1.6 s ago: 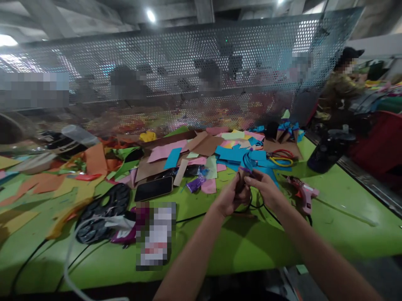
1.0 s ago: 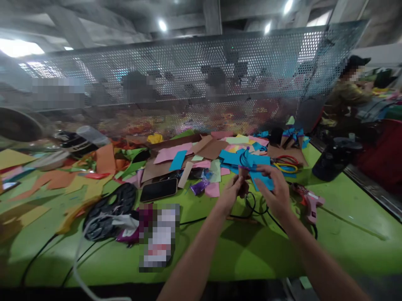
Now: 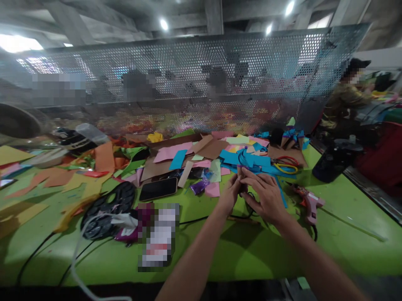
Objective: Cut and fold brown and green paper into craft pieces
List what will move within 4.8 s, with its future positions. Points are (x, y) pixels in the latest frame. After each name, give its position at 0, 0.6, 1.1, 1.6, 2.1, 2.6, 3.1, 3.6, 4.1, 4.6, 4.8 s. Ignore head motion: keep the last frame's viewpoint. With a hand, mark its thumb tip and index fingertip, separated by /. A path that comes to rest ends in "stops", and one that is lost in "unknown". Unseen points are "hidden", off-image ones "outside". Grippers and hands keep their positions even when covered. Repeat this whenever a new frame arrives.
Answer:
left hand: (244, 176)/(248, 176) (242, 175)/(245, 172) (242, 173)/(247, 173) (240, 174)/(247, 173) (241, 175)/(247, 177) (244, 176)/(247, 179) (245, 177)/(247, 177) (241, 174)/(244, 172) (239, 174)/(244, 171) (238, 173)/(241, 169) (239, 174)/(241, 169)

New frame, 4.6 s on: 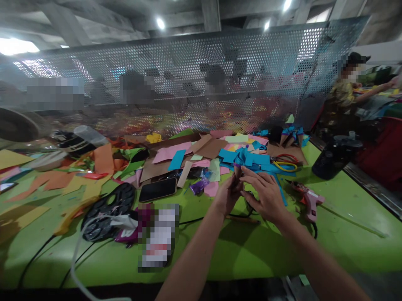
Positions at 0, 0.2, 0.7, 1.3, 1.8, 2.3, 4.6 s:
blue paper flower with brown cone stem: (239, 164) (239, 164) (238, 165) (238, 165) (249, 168) (255, 168) (283, 136)
black power cord: (251, 209) (251, 209) (251, 209) (251, 209) (251, 209) (251, 209) (248, 198)
left hand: (237, 172)/(240, 168) (238, 173)/(240, 168) (236, 172)/(240, 169) (236, 171)/(241, 169) (243, 177)/(248, 182) (253, 185)/(254, 182) (258, 189)/(263, 190)
right hand: (244, 190)/(240, 182) (244, 190)/(241, 180) (245, 190)/(242, 180) (245, 190)/(242, 180) (250, 180)/(251, 170) (250, 181)/(250, 176) (281, 133)/(285, 130)

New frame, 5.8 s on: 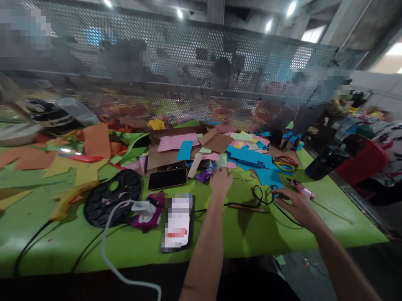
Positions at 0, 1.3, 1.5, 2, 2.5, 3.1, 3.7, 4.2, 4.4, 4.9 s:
brown paper sheet: (218, 143) (253, 170) (263, 194) (239, 229) (247, 232) (245, 223) (252, 221) stops
black power cord: (266, 196) (266, 196) (266, 196) (266, 196) (258, 181) (260, 179) stops
left hand: (231, 171)/(229, 170) (235, 170)/(235, 150) (246, 210)/(260, 188) (229, 256)/(237, 233) (239, 262)/(248, 240) (246, 249)/(256, 236) (232, 245)/(242, 235) (231, 227)/(223, 205) (231, 227)/(225, 209) (234, 227)/(230, 216)
right hand: (276, 198)/(271, 193) (276, 179)/(270, 174) (288, 202)/(283, 198) (267, 221)/(255, 207) (253, 180)/(248, 171) (273, 252)/(259, 243) (285, 235)/(279, 231) (275, 220)/(275, 209) (276, 222)/(269, 213) (277, 224)/(268, 216)

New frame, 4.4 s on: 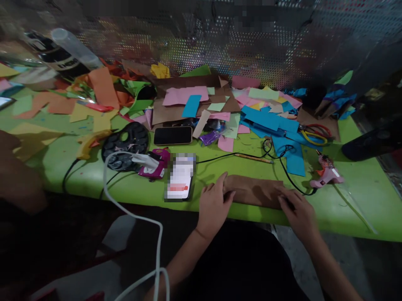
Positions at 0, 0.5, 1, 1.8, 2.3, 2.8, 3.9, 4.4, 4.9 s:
brown paper sheet: (255, 191) (256, 192) (254, 190) (254, 189) (255, 193) (255, 192) (267, 193) (269, 193) (272, 206)
left hand: (230, 192)/(226, 174) (233, 192)/(230, 182) (233, 191)/(232, 182) (250, 211)/(264, 196) (253, 211)/(267, 201) (255, 211)/(270, 200) (266, 183)/(262, 178) (273, 175)/(268, 173) (272, 185)/(274, 193)
right hand: (280, 197)/(274, 187) (281, 199)/(273, 189) (281, 199)/(272, 189) (284, 200)/(276, 192) (283, 206)/(278, 199) (283, 214)/(279, 209) (285, 178)/(287, 187) (286, 182)/(290, 191) (281, 186)/(279, 178)

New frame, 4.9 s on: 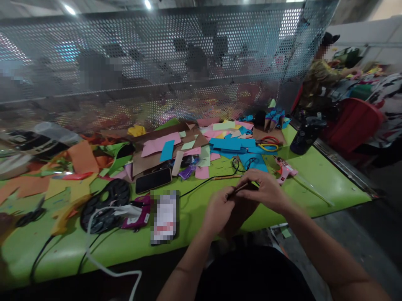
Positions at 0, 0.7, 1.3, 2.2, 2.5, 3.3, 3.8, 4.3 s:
brown paper sheet: (240, 211) (244, 200) (234, 190) (245, 213) (244, 213) (220, 182) (217, 183) (225, 183)
left hand: (238, 194)/(242, 200) (218, 196)/(219, 199) (215, 190)/(217, 182) (226, 195)/(227, 196) (216, 189)/(218, 197) (227, 189)/(226, 186) (230, 188)/(228, 184) (238, 190)/(236, 184)
right hand: (238, 192)/(237, 187) (255, 176)/(260, 179) (244, 199)/(240, 184) (237, 194)/(239, 193) (238, 191)/(243, 195) (242, 189)/(249, 187) (245, 185)/(248, 185) (239, 181)/(242, 184)

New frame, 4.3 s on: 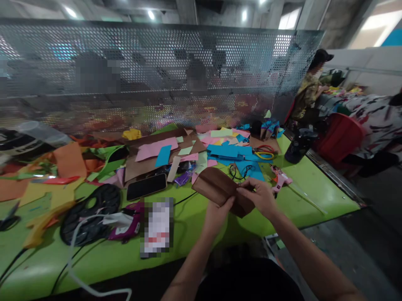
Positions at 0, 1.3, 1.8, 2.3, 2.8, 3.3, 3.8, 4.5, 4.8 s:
brown paper sheet: (223, 191) (195, 175) (195, 176) (193, 176) (192, 177) (197, 176) (186, 177) stops
scissors with red and yellow handles: (262, 153) (262, 153) (275, 143) (246, 185) (234, 184) (235, 171) (232, 186) (228, 190) (229, 189)
left hand: (236, 198)/(234, 192) (206, 175)/(203, 173) (205, 176)/(202, 175) (202, 176)/(200, 174) (202, 176)/(200, 174) (214, 181)/(212, 177) (204, 177)/(200, 173) stops
right hand: (238, 188)/(240, 191) (258, 152)/(257, 146) (274, 148)/(270, 140) (240, 193)/(236, 184) (226, 190)/(228, 182) (218, 178)/(226, 169) (223, 193)/(225, 186) (221, 196)/(220, 189) (222, 195)/(222, 189)

